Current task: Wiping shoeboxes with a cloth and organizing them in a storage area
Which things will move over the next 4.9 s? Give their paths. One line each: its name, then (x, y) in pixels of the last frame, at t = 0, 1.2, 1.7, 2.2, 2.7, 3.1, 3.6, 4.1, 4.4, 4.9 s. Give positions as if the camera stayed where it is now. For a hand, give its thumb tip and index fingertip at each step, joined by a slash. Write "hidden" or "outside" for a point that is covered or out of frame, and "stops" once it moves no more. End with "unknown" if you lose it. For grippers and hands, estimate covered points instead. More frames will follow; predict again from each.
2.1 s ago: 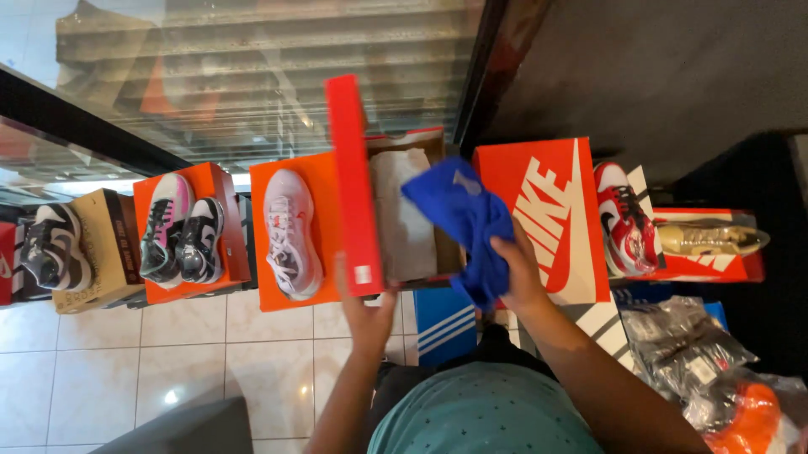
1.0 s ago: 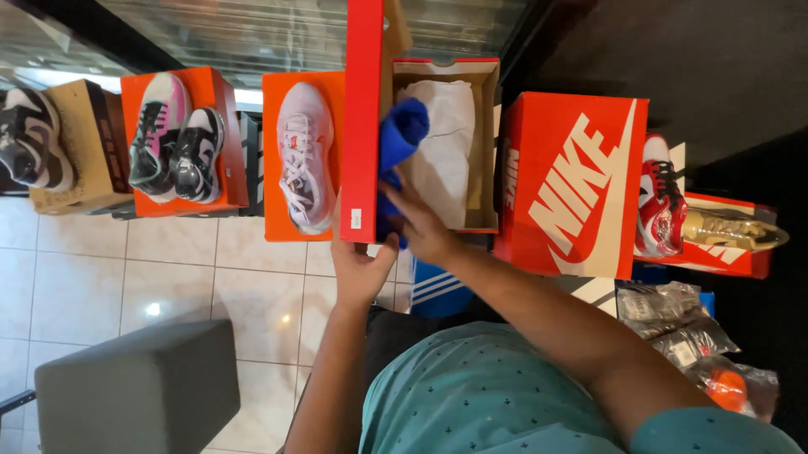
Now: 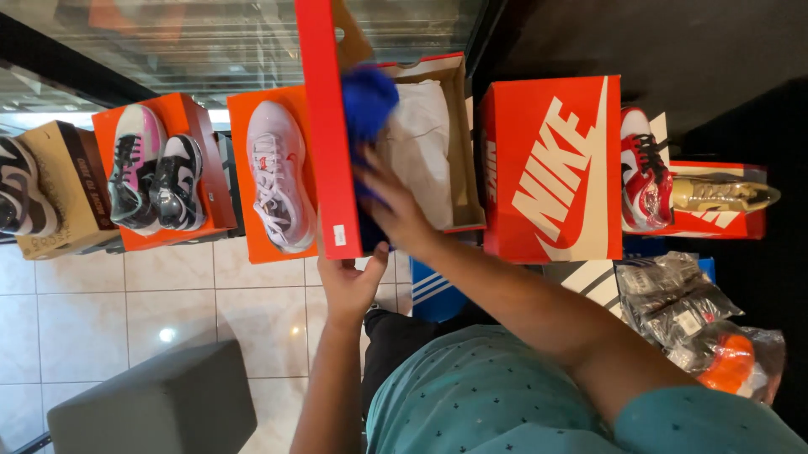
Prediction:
blue cloth: (369, 126) (370, 167) (559, 238) (496, 253) (615, 279) (670, 281) (433, 167) (444, 126) (400, 155) (405, 161)
red Nike shoebox: (404, 158) (397, 157) (420, 149) (413, 156) (548, 154) (587, 176) (586, 155) stops
left hand: (383, 244)/(336, 205) (366, 258)/(334, 232) (455, 250)/(426, 199) (405, 201)/(349, 170) (497, 211)/(475, 163) (500, 228)/(490, 194) (392, 232)/(383, 248) (389, 226)/(395, 238) stops
right hand: (359, 189)/(350, 156) (366, 186)/(350, 165) (549, 191)/(528, 185) (459, 219)/(468, 201) (590, 234)/(582, 206) (657, 224)/(655, 211) (420, 193)/(418, 160) (413, 156)/(416, 122) (389, 193)/(375, 161) (407, 212)/(382, 160)

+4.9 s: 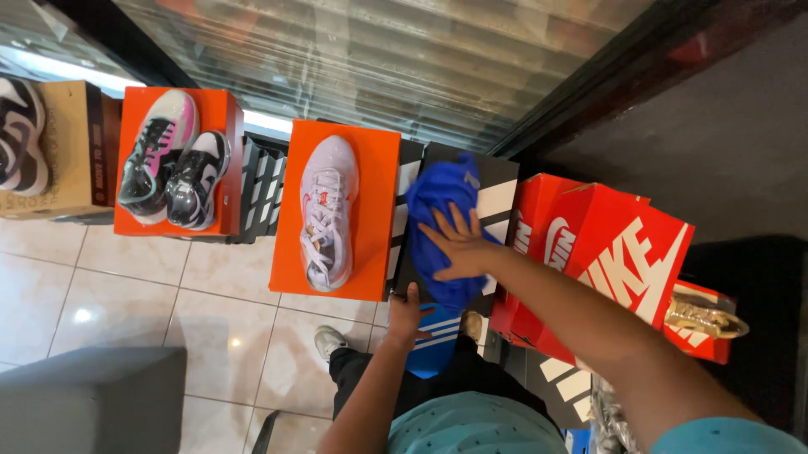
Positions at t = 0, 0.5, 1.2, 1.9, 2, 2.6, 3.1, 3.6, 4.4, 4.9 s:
blue cloth: (444, 224) (461, 236) (429, 167) (420, 162) (426, 162) (432, 194) (456, 198) (468, 310) (446, 344) (472, 359)
left hand: (413, 281)/(409, 292) (414, 278)/(409, 291) (419, 280)/(406, 289) (418, 282)/(411, 290) (422, 281)/(414, 288) (429, 276)/(418, 286) (425, 279)/(418, 286) (459, 321)/(449, 315) (470, 301)/(478, 264) (460, 303)/(492, 291)
right hand: (435, 273)/(422, 217) (453, 290)/(437, 230) (429, 146)/(441, 146) (425, 177)/(422, 159) (426, 186)/(428, 168) (413, 232)/(425, 219) (453, 245)/(444, 227) (457, 322)/(457, 314) (447, 326)/(448, 315) (482, 374)/(475, 346)

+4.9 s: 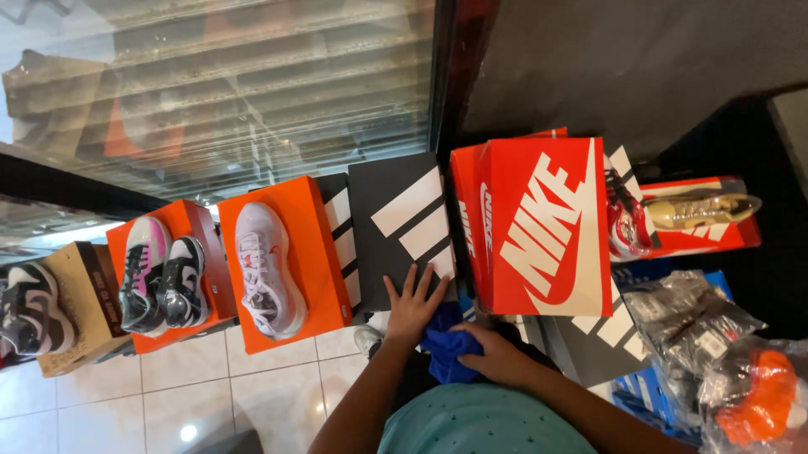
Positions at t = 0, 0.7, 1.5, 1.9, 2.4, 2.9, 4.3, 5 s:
blue cloth: (448, 347) (470, 343) (342, 175) (364, 227) (413, 281) (475, 304) (659, 320) (416, 279)
black Adidas shoebox: (401, 230) (410, 224) (375, 235) (375, 235) (398, 231) (405, 226) (582, 222) (614, 235)
left hand: (429, 298)/(448, 276) (434, 297)/(432, 279) (330, 331)/(309, 300) (324, 338)/(301, 303) (402, 323)/(370, 288) (411, 265)/(359, 237) (517, 290)/(475, 242) (397, 296)/(392, 285)
right hand: (460, 357)/(449, 333) (492, 362)/(483, 336) (327, 182)/(334, 143) (346, 228)/(352, 204) (427, 288)/(409, 263) (438, 243)/(441, 224) (629, 239)/(625, 235) (438, 278)/(453, 234)

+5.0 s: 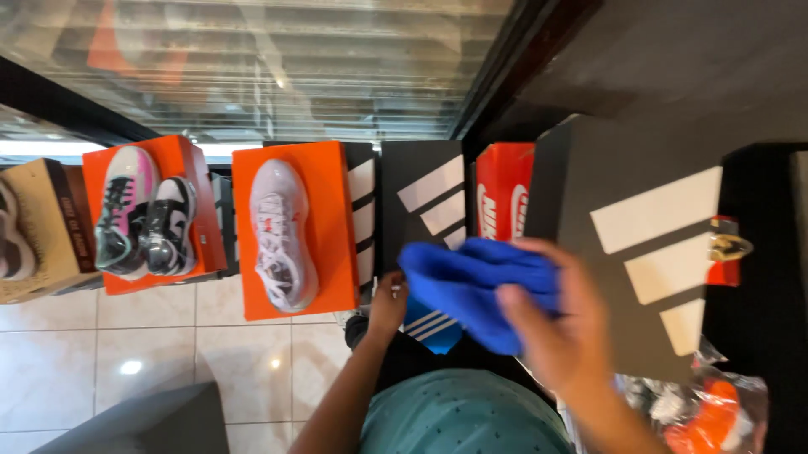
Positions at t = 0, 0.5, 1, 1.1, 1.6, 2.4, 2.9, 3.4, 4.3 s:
blue cloth: (482, 288) (432, 287) (429, 239) (443, 220) (432, 166) (444, 223) (434, 254) (426, 198) (419, 308)
left hand: (404, 282)/(400, 269) (410, 309)/(397, 287) (416, 279)/(398, 255) (418, 282)/(403, 258) (411, 294)/(408, 263) (403, 291)/(407, 262) (404, 300)/(405, 273) stops
right hand: (512, 293)/(529, 246) (433, 303)/(447, 266) (410, 240)/(413, 213) (419, 219)/(426, 193) (407, 165)/(418, 142) (421, 220)/(433, 193) (406, 255)/(413, 229) (391, 205)/(393, 179) (434, 301)/(423, 290)

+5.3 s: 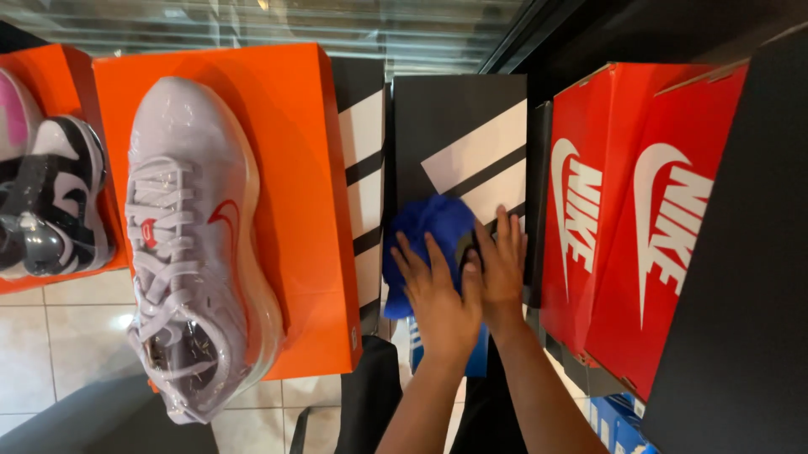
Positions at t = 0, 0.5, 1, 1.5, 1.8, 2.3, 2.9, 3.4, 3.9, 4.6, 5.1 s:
blue cloth: (427, 246) (418, 98) (419, 99) (458, 268) (447, 307) (433, 326) (447, 305) (444, 403) (409, 331) (395, 255) (387, 243)
black Adidas shoebox: (458, 183) (458, 183) (458, 183) (458, 183) (452, 222) (454, 228) (452, 207) (495, 261) (477, 239) (474, 213) (467, 216)
left hand: (465, 264)/(427, 233) (455, 93)/(432, 66) (480, 73)/(467, 72) (450, 270)/(444, 273) (433, 308)/(419, 285) (410, 319)/(401, 303) (419, 305)/(412, 291) outside/(396, 412) (419, 266)/(383, 202) (392, 246)/(377, 185) (373, 248)/(352, 197)
right hand: (467, 254)/(471, 219) (466, 252)/(466, 225) (462, 260)/(460, 228) (464, 289)/(498, 246) (470, 309)/(512, 272) (503, 312)/(520, 287) (502, 311)/(516, 279) (512, 421)/(487, 331) (404, 337)/(395, 297) (389, 279)/(395, 242) (378, 261)/(387, 221)

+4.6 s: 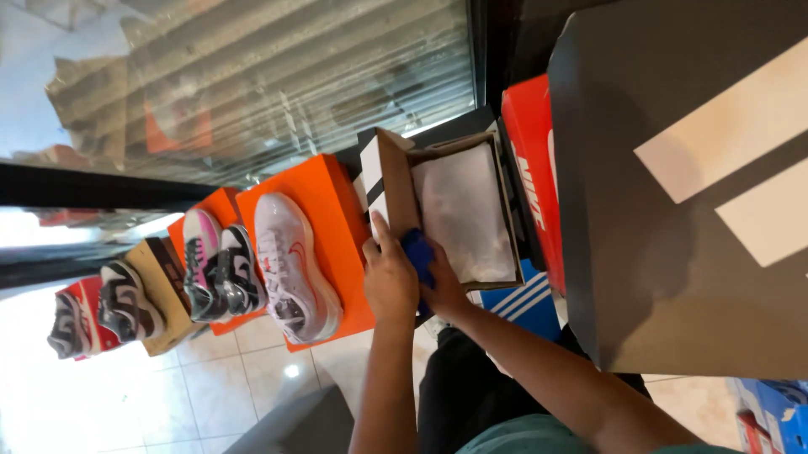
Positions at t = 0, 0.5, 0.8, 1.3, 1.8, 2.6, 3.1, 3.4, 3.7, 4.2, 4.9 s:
blue cloth: (418, 256) (410, 249) (396, 205) (409, 172) (451, 283) (510, 308) (523, 321) (549, 372) (567, 419) outside outside
black Adidas shoebox: (448, 214) (449, 217) (445, 218) (446, 216) (443, 217) (453, 209) (462, 231) (469, 271) (468, 297) (431, 300) outside
left hand: (395, 247)/(373, 216) (390, 252)/(369, 226) (394, 248)/(371, 219) (398, 251)/(377, 223) (417, 245)/(386, 216) (469, 273)/(419, 262) (454, 291)/(436, 273) (450, 348)/(432, 316) (442, 399)/(424, 345) outside/(402, 398) (682, 434)/(598, 309)
right hand: (418, 272)/(415, 248) (407, 262)/(406, 235) (403, 231)/(401, 203) (407, 194)/(412, 176) (464, 298)/(462, 274) (496, 269)/(516, 266) (499, 289)/(520, 270) (542, 348)/(541, 315) (565, 405)/(558, 348) outside/(651, 403) outside

